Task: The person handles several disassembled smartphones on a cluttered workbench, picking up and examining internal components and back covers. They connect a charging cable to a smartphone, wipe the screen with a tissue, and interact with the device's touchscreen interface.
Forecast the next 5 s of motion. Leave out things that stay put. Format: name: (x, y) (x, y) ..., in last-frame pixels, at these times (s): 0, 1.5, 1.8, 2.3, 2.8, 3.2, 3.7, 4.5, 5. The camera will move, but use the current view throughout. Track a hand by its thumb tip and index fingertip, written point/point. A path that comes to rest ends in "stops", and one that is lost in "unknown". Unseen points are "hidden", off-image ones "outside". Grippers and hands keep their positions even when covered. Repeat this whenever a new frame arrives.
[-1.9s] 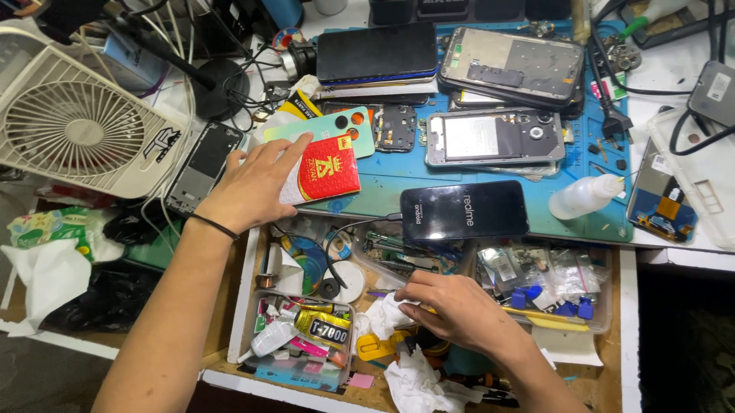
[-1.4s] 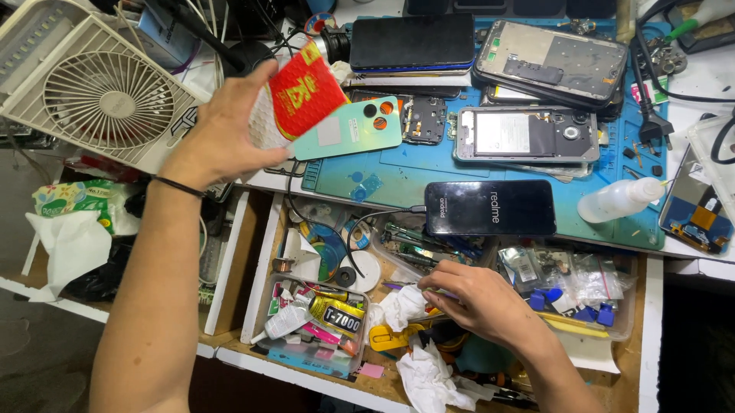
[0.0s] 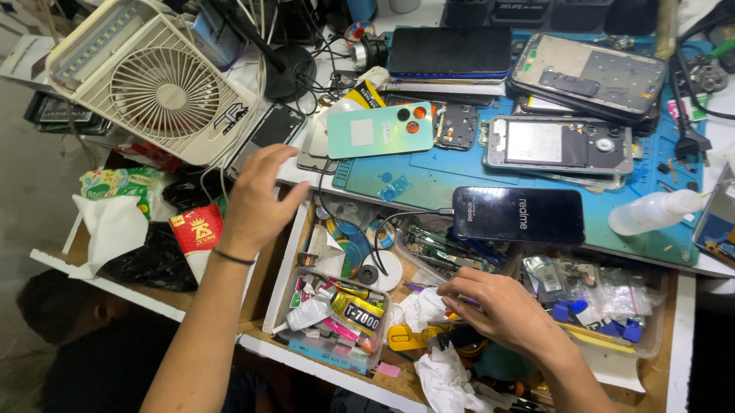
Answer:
black and silver phone midframe: (268, 138) (296, 148) (570, 178) (604, 190) (546, 86) (503, 89) (526, 82) (612, 177) (625, 246)
light blue phone housing frame: hidden hidden (613, 202) (645, 222) (722, 311) outside outside (684, 295) (666, 272)
left hand: (307, 185)/(297, 153) (298, 194)/(269, 128) (540, 259)/(539, 149) (585, 266)/(587, 159) (557, 204)/(491, 100) (538, 190)/(468, 109) (540, 192)/(458, 108) (562, 272)/(524, 159) (518, 189)/(541, 146)
right hand: (446, 303)/(442, 297) (421, 297)/(407, 255) (566, 252)/(531, 186) (600, 236)/(585, 186) (624, 285)/outside (655, 281)/outside (634, 285)/outside (610, 330)/(697, 264) (592, 289)/(608, 217)

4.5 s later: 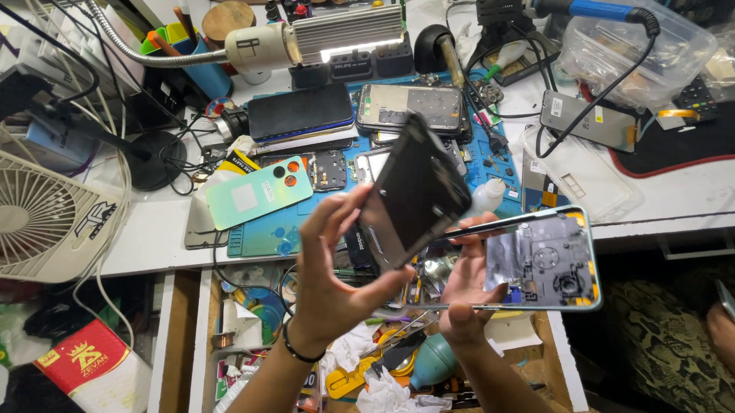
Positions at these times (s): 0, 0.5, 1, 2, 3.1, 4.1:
black and silver phone midframe: (411, 195) (453, 240) (452, 240) (457, 241) (407, 238) (374, 232)
light blue phone housing frame: (500, 264) (482, 251) (482, 247) (488, 245) (440, 240) (415, 234)
small green circuit board: hidden hidden hidden hidden (400, 223) (363, 218)
left hand: (409, 278)/(342, 200) (374, 216)/(379, 177) (348, 168)/(349, 156) (351, 172)/(340, 169) (383, 248)/(381, 232) (354, 239)/(357, 227)
right hand: (464, 311)/(502, 237) (436, 283)/(441, 219) (443, 280)/(455, 211) (455, 277)/(458, 205) (446, 236)/(394, 216) (451, 232)/(402, 212)

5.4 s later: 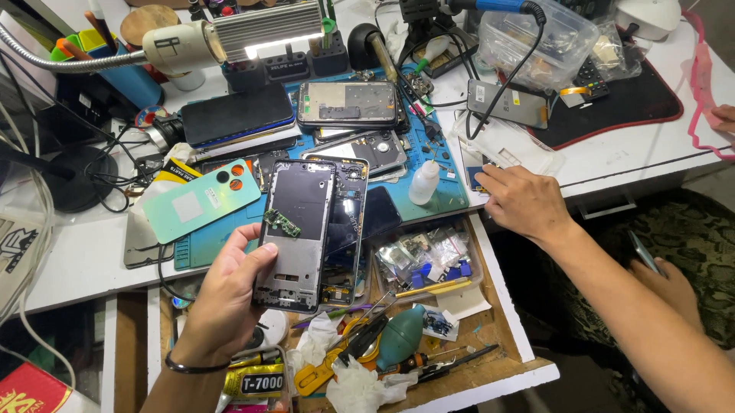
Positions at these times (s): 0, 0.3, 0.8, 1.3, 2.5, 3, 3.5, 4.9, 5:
black and silver phone midframe: (294, 235) (301, 233) (296, 234) (297, 235) (292, 229) (280, 235) (318, 184) outside outside
light blue phone housing frame: (342, 235) (348, 234) (343, 234) (343, 234) (341, 224) (338, 225) (366, 181) outside outside
small green circuit board: (281, 223) (289, 221) (285, 223) (284, 224) (278, 217) (263, 222) (301, 172) outside outside
phone display with orange flex cable: (477, 172) (474, 165) (484, 149) (481, 150) (434, 274) (461, 204) (408, 165) outside outside
left hand: (271, 245)/(270, 231) (277, 242)/(277, 230) (274, 243)/(272, 230) (274, 244)/(272, 232) (267, 242)/(266, 225) (246, 252)/(248, 232) (284, 202)/(285, 185) (354, 2)/outside outside
right hand: (499, 193)/(483, 180) (482, 184)/(483, 183) (504, 164)/(501, 177) (508, 162)/(479, 157) (456, 330)/(434, 273) (454, 250)/(445, 209) (395, 209)/(395, 186) outside outside

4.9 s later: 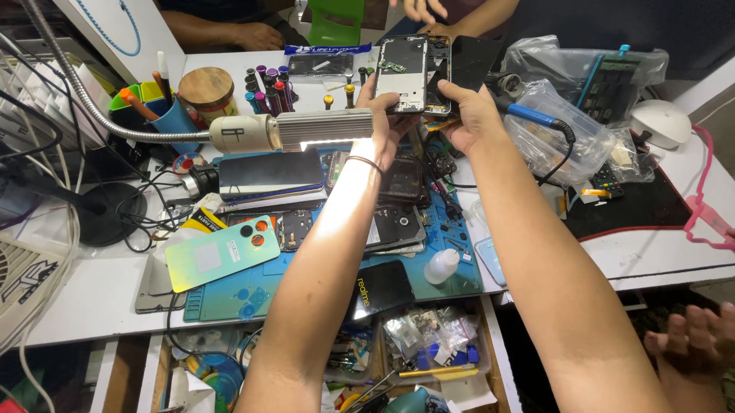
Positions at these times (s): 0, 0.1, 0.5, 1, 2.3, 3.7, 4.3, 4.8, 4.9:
black and silver phone midframe: (401, 75) (401, 70) (405, 56) (417, 53) hidden hidden hidden hidden hidden
light blue phone housing frame: (436, 76) (437, 72) (435, 60) (441, 62) hidden hidden hidden hidden hidden
small green circuit board: (392, 68) (392, 63) (397, 48) (415, 44) hidden hidden hidden hidden hidden
phone display with orange flex cable: (471, 69) (471, 64) (464, 56) (464, 51) hidden hidden hidden hidden hidden
left hand: (395, 96)/(374, 73) (396, 92)/(377, 66) (398, 74)/(378, 53) (399, 62)/(386, 47) (387, 224)/(386, 183) outside/(221, 374) (276, 369)/(290, 331) (277, 379)/(291, 342) (276, 381)/(290, 343)
right hand: (438, 83)/(460, 78) (438, 79)/(455, 75) (438, 64)/(451, 64) (451, 51)/(439, 56) (479, 128)/(445, 95) (354, 365)/(339, 363) (357, 357)/(341, 354) (357, 349)/(343, 345) (357, 348)/(342, 343)

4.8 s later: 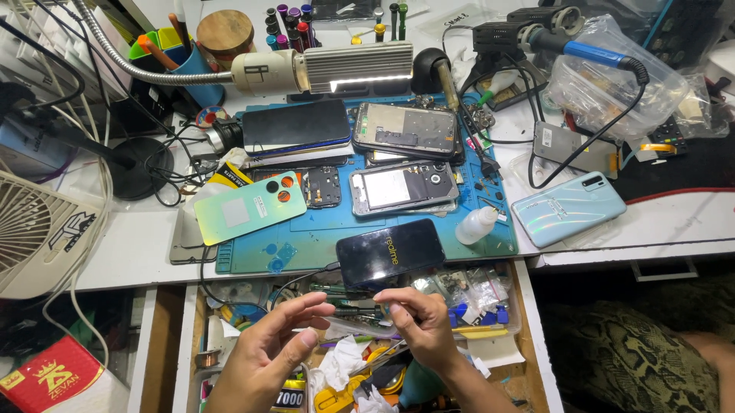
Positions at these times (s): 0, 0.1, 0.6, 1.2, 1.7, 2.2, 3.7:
left hand: (313, 330)/(324, 296) (312, 333)/(323, 297) (291, 343)/(303, 308) (291, 345)/(301, 310) (293, 355)/(302, 316) (291, 356)/(300, 317) outside
right hand: (391, 306)/(375, 301) (391, 304)/(375, 299) (389, 305)/(374, 300) (393, 302)/(379, 295) (397, 300)/(383, 294) (398, 299)/(384, 294) (500, 285)/(495, 285)

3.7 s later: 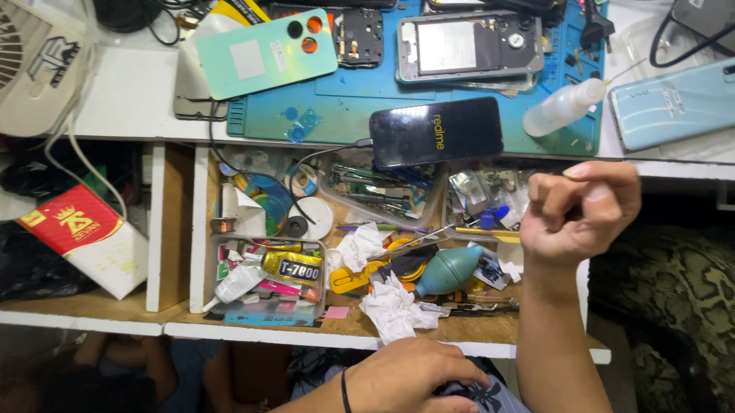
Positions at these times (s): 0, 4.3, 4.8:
translucent plastic squeeze bottle: (563, 108) (563, 108) (579, 68)
left hand: (477, 409)/(489, 385) (371, 318)/(376, 301) (374, 326)/(382, 309)

